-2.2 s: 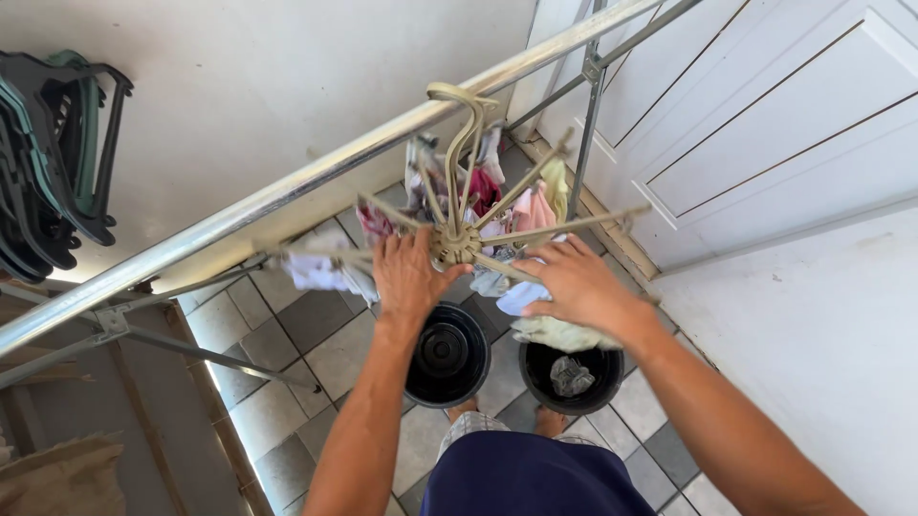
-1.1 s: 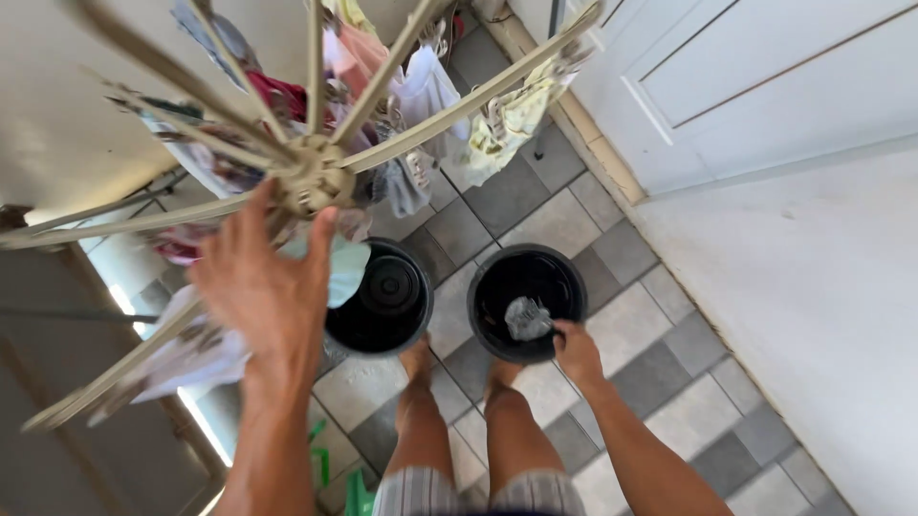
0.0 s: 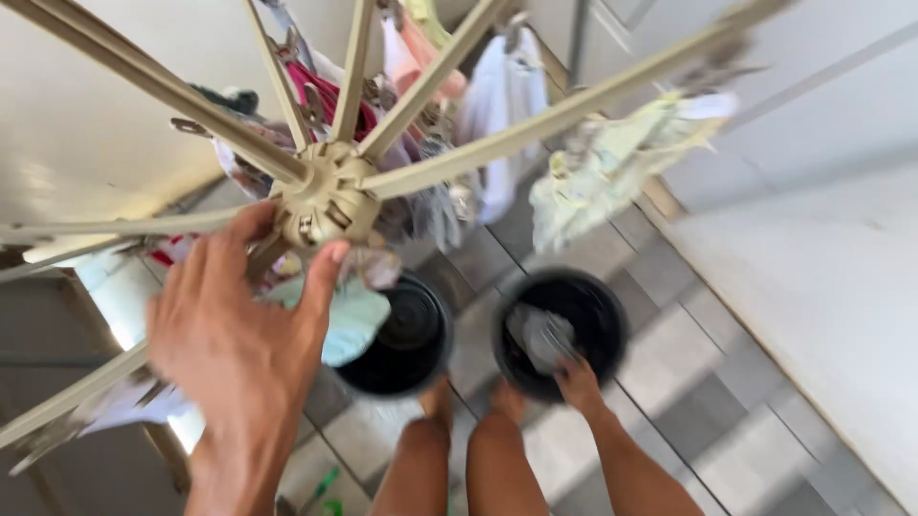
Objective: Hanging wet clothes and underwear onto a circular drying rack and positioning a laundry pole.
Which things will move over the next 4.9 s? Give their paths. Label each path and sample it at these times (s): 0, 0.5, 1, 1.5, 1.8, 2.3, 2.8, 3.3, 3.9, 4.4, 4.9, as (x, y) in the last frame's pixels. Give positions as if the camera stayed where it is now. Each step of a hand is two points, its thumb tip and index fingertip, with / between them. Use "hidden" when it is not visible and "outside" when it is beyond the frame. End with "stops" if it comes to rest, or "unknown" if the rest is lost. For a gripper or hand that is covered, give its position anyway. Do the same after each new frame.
beige circular clip hanger with laundry: (327, 195) (357, 188) (357, 183) (350, 206) (309, 208) (337, 172) (318, 191) (310, 217) (303, 182) (313, 187) (319, 212)
gray underwear: (542, 337) (584, 358) (626, 378) (456, 481) (427, 443) (323, 454) (476, 344) (480, 331) (440, 386) (436, 330) (450, 366)
left hand: (347, 243)/(269, 211) (364, 238)/(293, 189) (324, 250)/(276, 181) (331, 279)/(248, 197) (452, 389)/(442, 367) (479, 405)/(446, 350) (489, 313)/(495, 301) (496, 295)/(485, 286) (442, 457)/(454, 435) (352, 375)/(314, 310) (351, 426)/(355, 366)
right hand: (557, 372)/(558, 358) (606, 387)/(596, 372) (655, 405)/(649, 362) (536, 371)/(526, 286) (511, 347)/(519, 338) (546, 243)/(558, 235) (548, 240)/(531, 225) (543, 251)/(534, 240) (515, 273)/(523, 230) (541, 260)/(548, 206) (545, 260)/(560, 209)

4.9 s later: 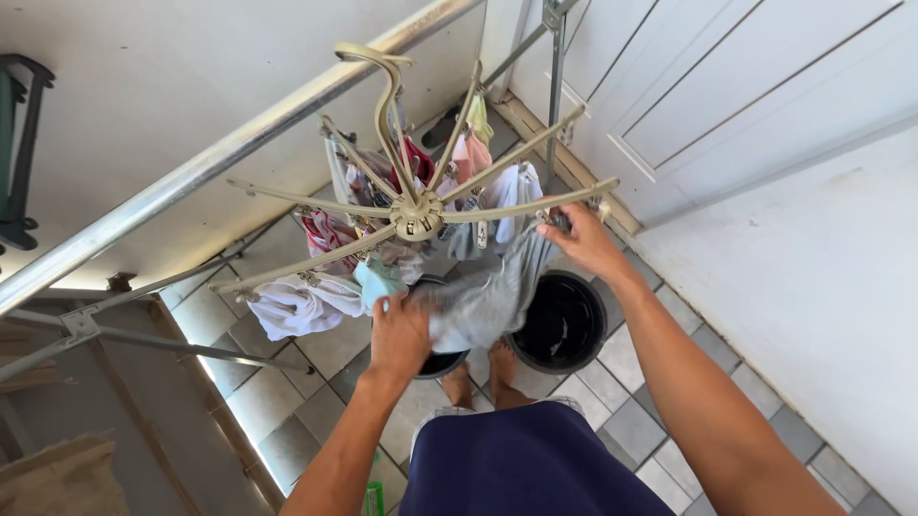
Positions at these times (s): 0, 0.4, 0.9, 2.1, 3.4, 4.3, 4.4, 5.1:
beige circular clip hanger with laundry: (416, 216) (421, 227) (425, 220) (461, 222) (317, 190) stops
gray underwear: (491, 298) (386, 239) stops
black underwear: hidden hidden (564, 301) (626, 335) (219, 274) (365, 292) (360, 279) (281, 274)
left hand: (438, 339)/(435, 305) (439, 276)/(421, 235) (439, 263)/(426, 234) (458, 273)/(434, 222) (429, 268)/(428, 285) (417, 265)/(418, 274) (423, 277)/(411, 274) (423, 246)/(414, 225)
right hand: (538, 230)/(542, 204) (575, 258)/(569, 248) (553, 331)/(555, 329) (654, 352)/(640, 347) (509, 233)/(495, 284) (483, 259)/(453, 252) (487, 249)/(455, 242) (439, 274)/(441, 240)

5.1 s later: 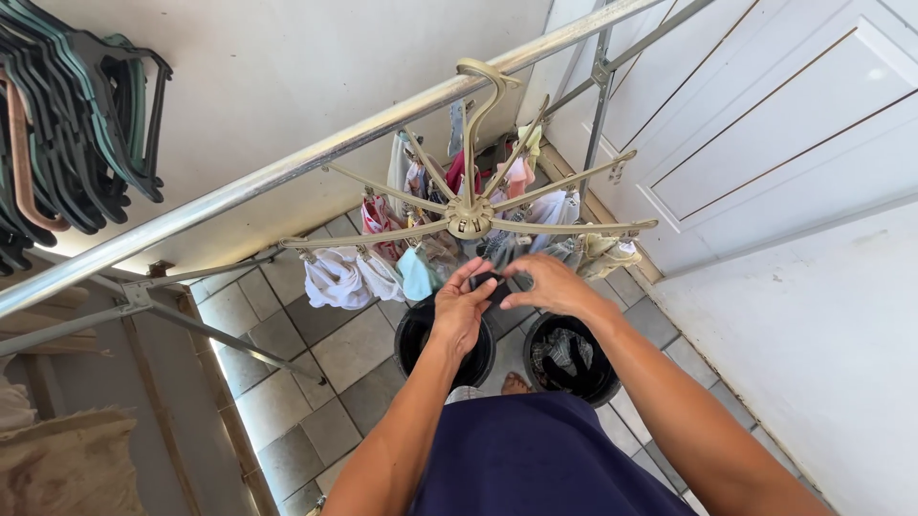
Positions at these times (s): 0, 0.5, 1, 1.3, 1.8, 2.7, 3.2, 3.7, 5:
beige circular clip hanger with laundry: (469, 218) (469, 218) (469, 218) (469, 218) (469, 218) (465, 233) (463, 229) (461, 215) (551, 331)
gray underwear: (511, 278) (511, 278) (511, 278) (511, 278) (511, 278) (511, 278) (511, 278) (511, 278) (544, 372)
black underwear: (489, 290) (440, 300) (433, 316) (417, 304) (455, 310) (505, 299) (507, 298) (507, 298) (584, 403)
left hand: (489, 281)/(480, 260) (474, 265)/(472, 261) (438, 316)/(432, 298) (434, 309)/(432, 296) (424, 335)/(404, 318) (491, 281)/(490, 277) (490, 260)/(468, 246) (456, 181)/(457, 179) (512, 251)/(506, 235)
right hand: (505, 309)/(507, 276) (482, 299)/(472, 271) (488, 290)/(494, 285) (493, 296)/(496, 295) (514, 302)/(535, 287) (519, 252)/(506, 245) (519, 266)/(516, 241) (503, 311)/(494, 292) (552, 363)/(550, 304)

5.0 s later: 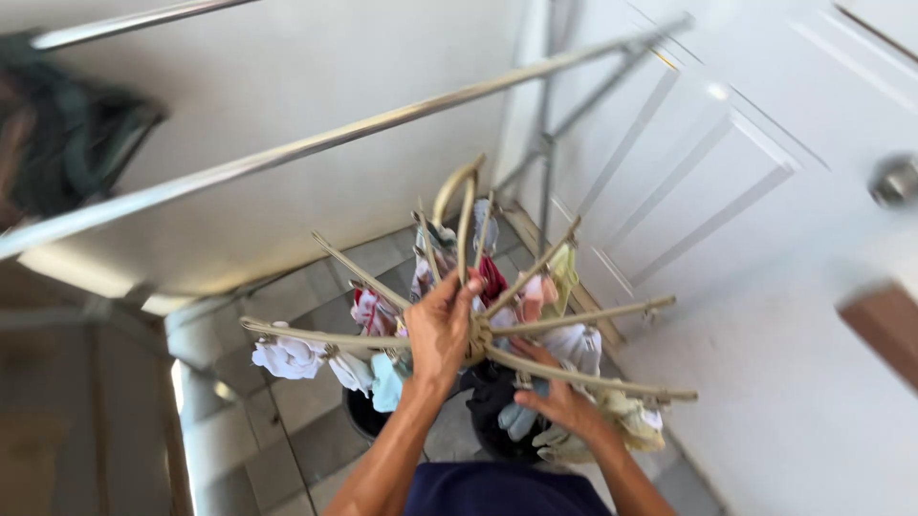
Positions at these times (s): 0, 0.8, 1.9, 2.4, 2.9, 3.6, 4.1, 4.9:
beige circular clip hanger with laundry: (470, 338) (531, 458) hidden hidden hidden outside outside outside
gray underwear: (519, 416) outside hidden hidden hidden outside hidden hidden
black underwear: (491, 401) outside hidden hidden hidden outside outside outside
left hand: (474, 281)/(471, 267) (508, 446)/(489, 434) unknown
right hand: (514, 398)/(517, 340) (564, 420)/(526, 385) outside outside outside outside outside outside

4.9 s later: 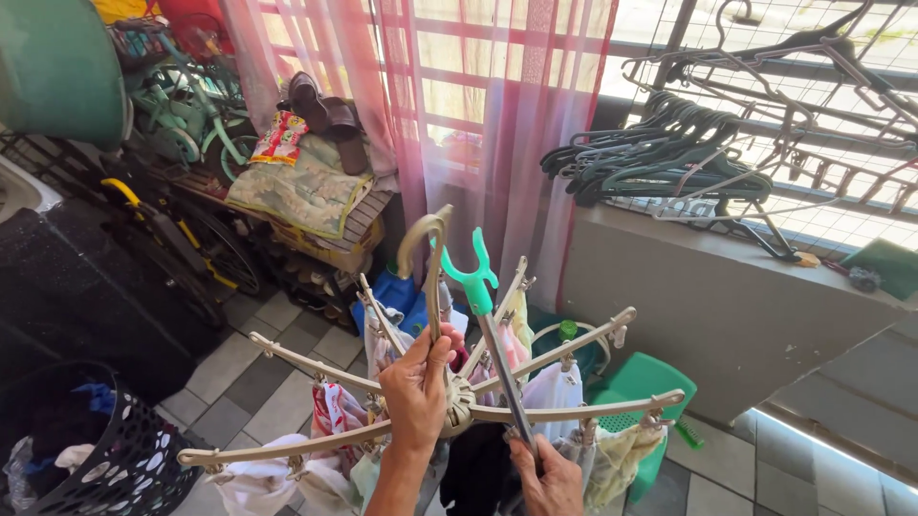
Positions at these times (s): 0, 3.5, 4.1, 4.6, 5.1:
beige circular clip hanger with laundry: (453, 404) outside outside outside outside
gray underwear: hidden (473, 75) (338, 96) outside outside
black underwear: (476, 470) (378, 62) outside outside outside
metal laundry pole with green fork: (522, 423) (364, 246) (258, 89) (191, 42) (276, 60)
left hand: (448, 338)/(451, 322) (356, 242)/(365, 250) (245, 143)/(266, 160) (161, 33)/(190, 31) outside

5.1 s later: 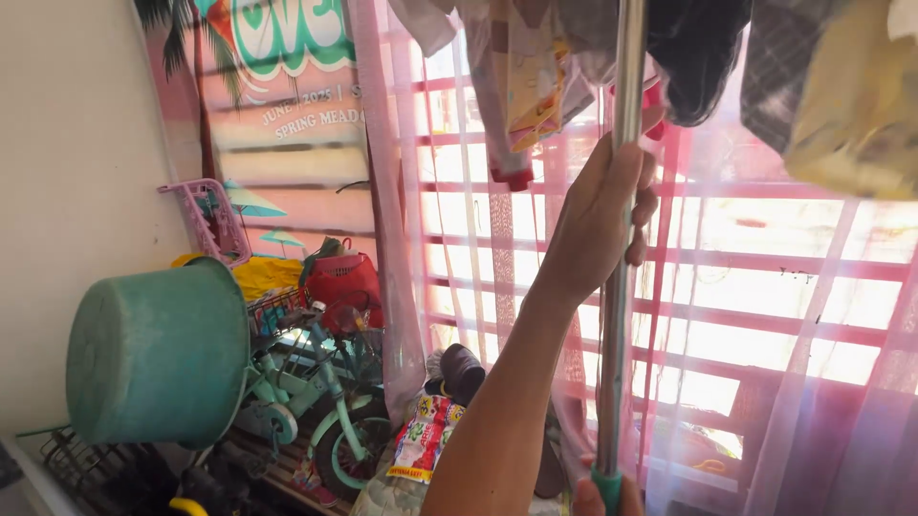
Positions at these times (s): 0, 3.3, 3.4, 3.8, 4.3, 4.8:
beige circular clip hanger with laundry: (617, 43) (547, 122) (547, 122) hidden hidden hidden
metal laundry pole with green fork: (618, 272) (594, 281) (634, 326) outside outside outside
left hand: (633, 148)/(660, 111) (610, 312)/(626, 306) (649, 332)/(672, 307) outside outside outside

